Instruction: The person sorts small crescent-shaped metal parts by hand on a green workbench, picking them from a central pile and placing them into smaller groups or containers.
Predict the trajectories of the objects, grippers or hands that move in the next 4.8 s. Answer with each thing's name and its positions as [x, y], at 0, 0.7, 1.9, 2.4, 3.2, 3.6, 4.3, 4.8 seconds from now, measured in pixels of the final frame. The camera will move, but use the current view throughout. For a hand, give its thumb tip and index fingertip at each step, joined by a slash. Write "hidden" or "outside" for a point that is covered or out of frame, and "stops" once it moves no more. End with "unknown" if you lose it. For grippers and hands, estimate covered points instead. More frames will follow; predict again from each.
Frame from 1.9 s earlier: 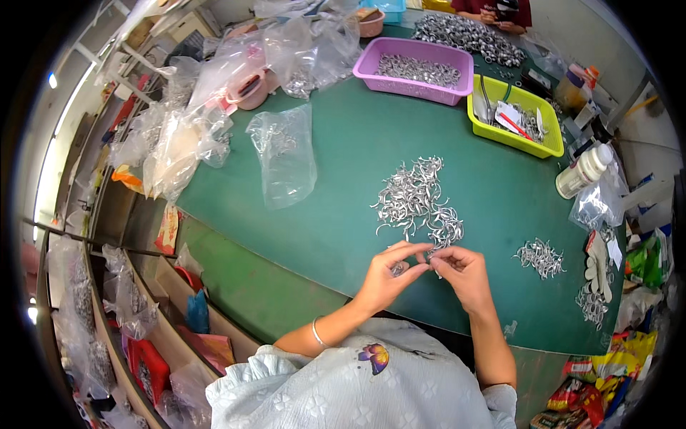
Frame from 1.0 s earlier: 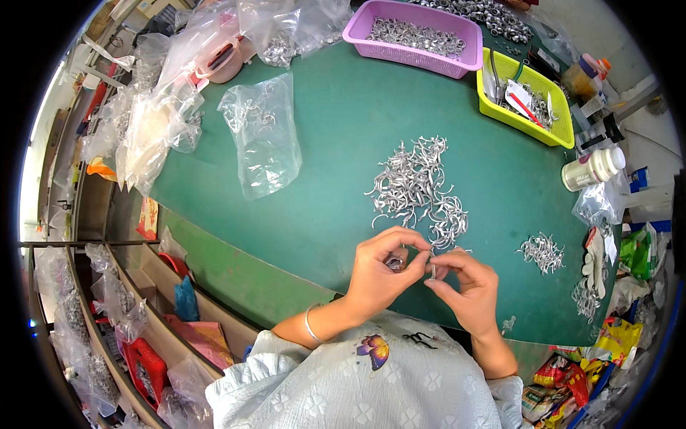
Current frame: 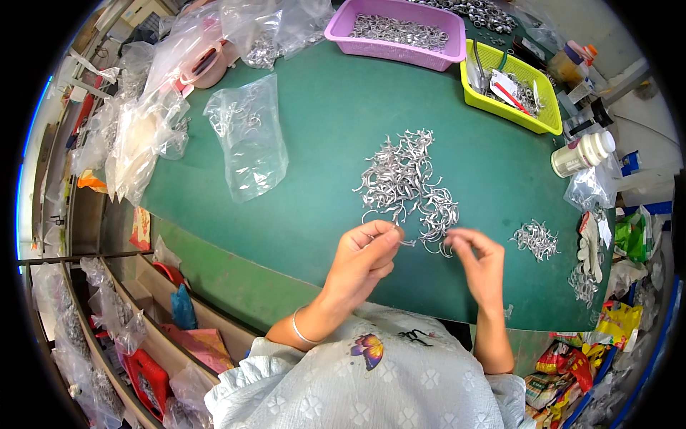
handful of curved metal parts: [386, 274] [382, 259] hidden [389, 273] [393, 260] [400, 250] [400, 263] [400, 266]
curved silver metal part: hidden [444, 231] [446, 264] [441, 270] hidden hidden hidden hidden
curved silver metal part: hidden hidden hidden hidden [445, 230] [438, 253] [443, 271] [444, 275]
left hand: [393, 235]/[401, 236] [396, 236]/[404, 232] [429, 278]/[438, 262] [425, 275]/[429, 263] [405, 231]/[411, 244] [428, 250]/[431, 243] [426, 262]/[437, 260] [430, 268]/[436, 265]
right hand: [451, 243]/[448, 235] [448, 230]/[451, 226] [447, 265]/[447, 255] [451, 271]/[453, 265] [448, 231]/[451, 228] [451, 256]/[453, 252] [446, 283]/[454, 270] [447, 288]/[454, 275]

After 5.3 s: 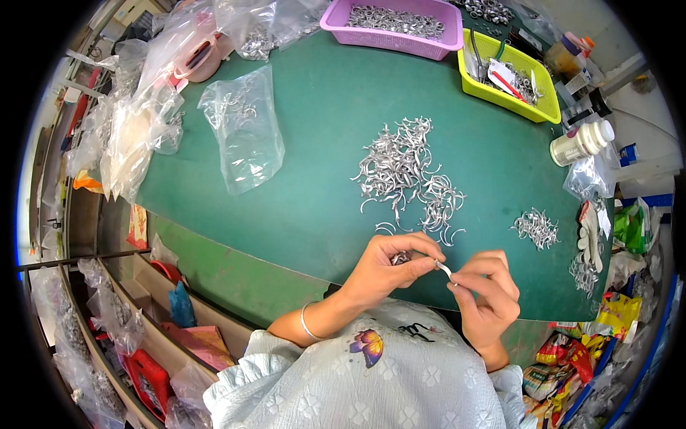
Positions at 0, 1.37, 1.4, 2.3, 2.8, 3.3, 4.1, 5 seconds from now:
handful of curved metal parts: [401, 257] [404, 277] [405, 277] [400, 269] [387, 258] [400, 242] [398, 263] [395, 244]
curved silver metal part: [445, 269] [460, 280] [460, 280] [449, 269] [412, 246] hidden hidden hidden
curved silver metal part: hidden hidden hidden hidden hidden [457, 224] [445, 261] hidden
left hand: [431, 261]/[438, 261] [442, 290]/[451, 279] [441, 289]/[451, 278] [433, 275]/[440, 266] [399, 230]/[399, 245] [425, 241]/[431, 233] [432, 266]/[437, 257] [420, 240]/[426, 233]
right hand: [447, 285]/[454, 273] [472, 288]/[475, 276] [471, 288]/[475, 277] [467, 262]/[452, 269] [469, 214]/[467, 210] [461, 216]/[462, 214] [449, 264]/[461, 256] [510, 223]/[516, 216]

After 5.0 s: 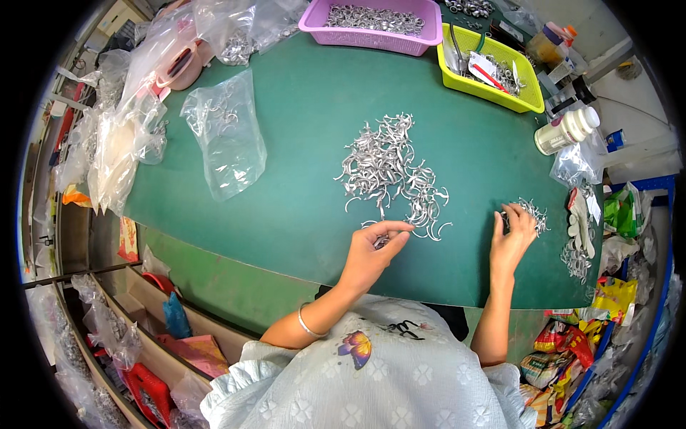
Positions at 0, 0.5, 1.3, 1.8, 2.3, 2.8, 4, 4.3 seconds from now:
handful of curved metal parts: [382, 241] [383, 241] [391, 256] [389, 264] [390, 267] hidden [393, 252] [388, 258]
curved silver metal part: hidden [444, 206] [437, 251] [439, 260] [440, 264] [427, 51] hidden hidden
left hand: [407, 235]/[413, 229] [410, 239]/[414, 225] [424, 255]/[427, 246] [424, 264]/[431, 254] [424, 265]/[430, 258] [381, 217]/[394, 209] [427, 252]/[426, 236] [421, 253]/[424, 243]
right hand: [497, 214]/[504, 207] [454, 209]/[459, 210] [440, 258]/[445, 247] [442, 268]/[448, 257] [444, 268]/[445, 260] [443, 75]/[432, 73] [440, 229]/[439, 220] [439, 249]/[444, 236]

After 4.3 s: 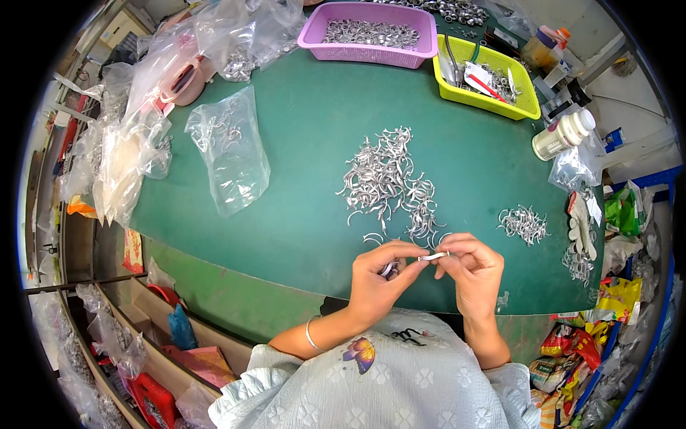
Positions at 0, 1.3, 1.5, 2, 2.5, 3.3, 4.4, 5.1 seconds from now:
handful of curved metal parts: [389, 269] [373, 256] [370, 255] [378, 257] [386, 258] [387, 261] [376, 253] [388, 274]
curved silver metal part: [433, 256] [468, 222] hidden hidden hidden hidden hidden hidden
curved silver metal part: hidden hidden hidden [438, 229] [427, 259] [436, 252] hidden hidden
curved silver metal part: [443, 235] [443, 235] [443, 235] [443, 235] [443, 235] [443, 235] [442, 241] [432, 257]
left hand: [421, 263]/[424, 254] [394, 240]/[411, 245] [369, 227]/[385, 235] [396, 242]/[404, 239] [416, 258]/[418, 250] [414, 257]/[419, 246] [398, 242]/[407, 238] [422, 269]/[423, 257]
right hand: [439, 259]/[443, 247] [476, 237]/[482, 232] [507, 224]/[513, 220] [441, 231]/[443, 227] [431, 267]/[432, 256] [449, 259]/[453, 249] [452, 242]/[453, 236] [437, 258]/[435, 249]

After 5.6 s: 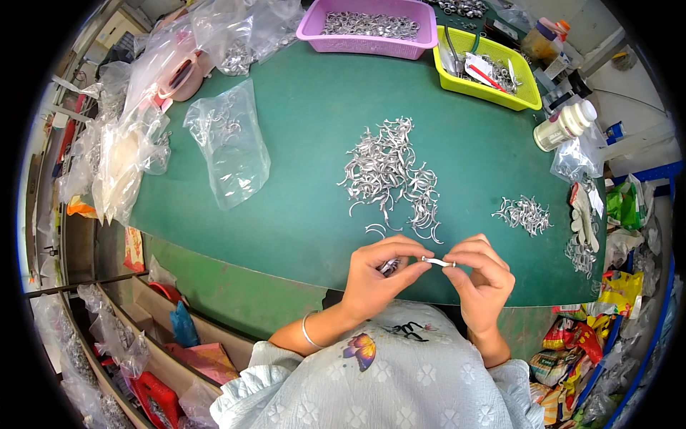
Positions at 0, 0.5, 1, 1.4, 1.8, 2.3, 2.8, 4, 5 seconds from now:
handful of curved metal parts: [388, 266] [384, 272] [384, 278] [381, 269] [379, 262] [376, 252] hidden [402, 232] [388, 239]
curved silver metal part: [437, 262] [439, 263] [442, 264] [441, 264] [441, 259] [428, 245] hidden hidden hidden
curved silver metal part: hidden hidden hidden hidden hidden hidden hidden [446, 241] [432, 247]
left hand: [424, 266]/[428, 254] [421, 271]/[426, 260] [425, 278]/[426, 266] [430, 283]/[435, 274] [428, 279]/[429, 270] [408, 243]/[410, 238] [378, 42]/[386, 48] [429, 236]/[434, 233] [416, 237]/[418, 234]
right hand: [440, 269]/[448, 257] [440, 269]/[446, 257] [442, 267]/[443, 256] [444, 262]/[443, 254] [442, 262]/[439, 250] [439, 247]/[437, 230] [431, 212]/[438, 193] [448, 251]/[446, 236] [464, 241]/[457, 230]

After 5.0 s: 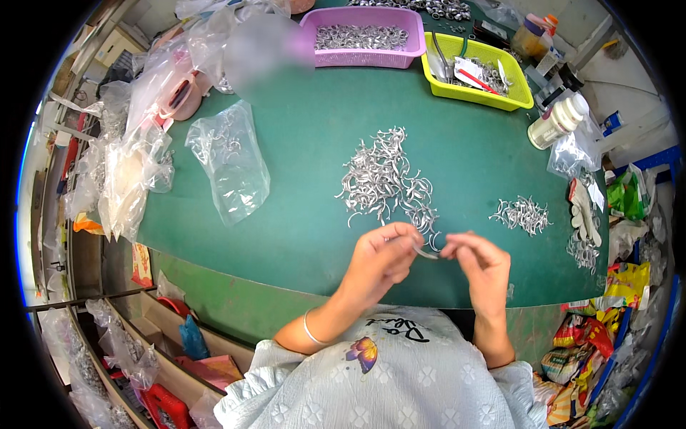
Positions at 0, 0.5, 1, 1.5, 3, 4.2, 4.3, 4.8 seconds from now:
handful of curved metal parts: [384, 248] [377, 251] [384, 247] [392, 265] [379, 259] [398, 257] [399, 258] [392, 270]
curved silver metal part: hidden [437, 238] [439, 239] [434, 257] hidden hidden hidden hidden
left hand: [409, 245]/[412, 241] [375, 223]/[375, 239] [408, 240]/[415, 237] [423, 264]/[427, 254] [386, 230]/[394, 241] [420, 258]/[428, 253] [421, 259]/[430, 253] [423, 272]/[424, 263]
right hand: [459, 246]/[451, 235] [445, 240]/[447, 233] [448, 243]/[447, 237] [443, 262]/[441, 254] [445, 223]/[447, 210] [441, 270]/[444, 256] [442, 270]/[445, 256] [447, 265]/[450, 255]

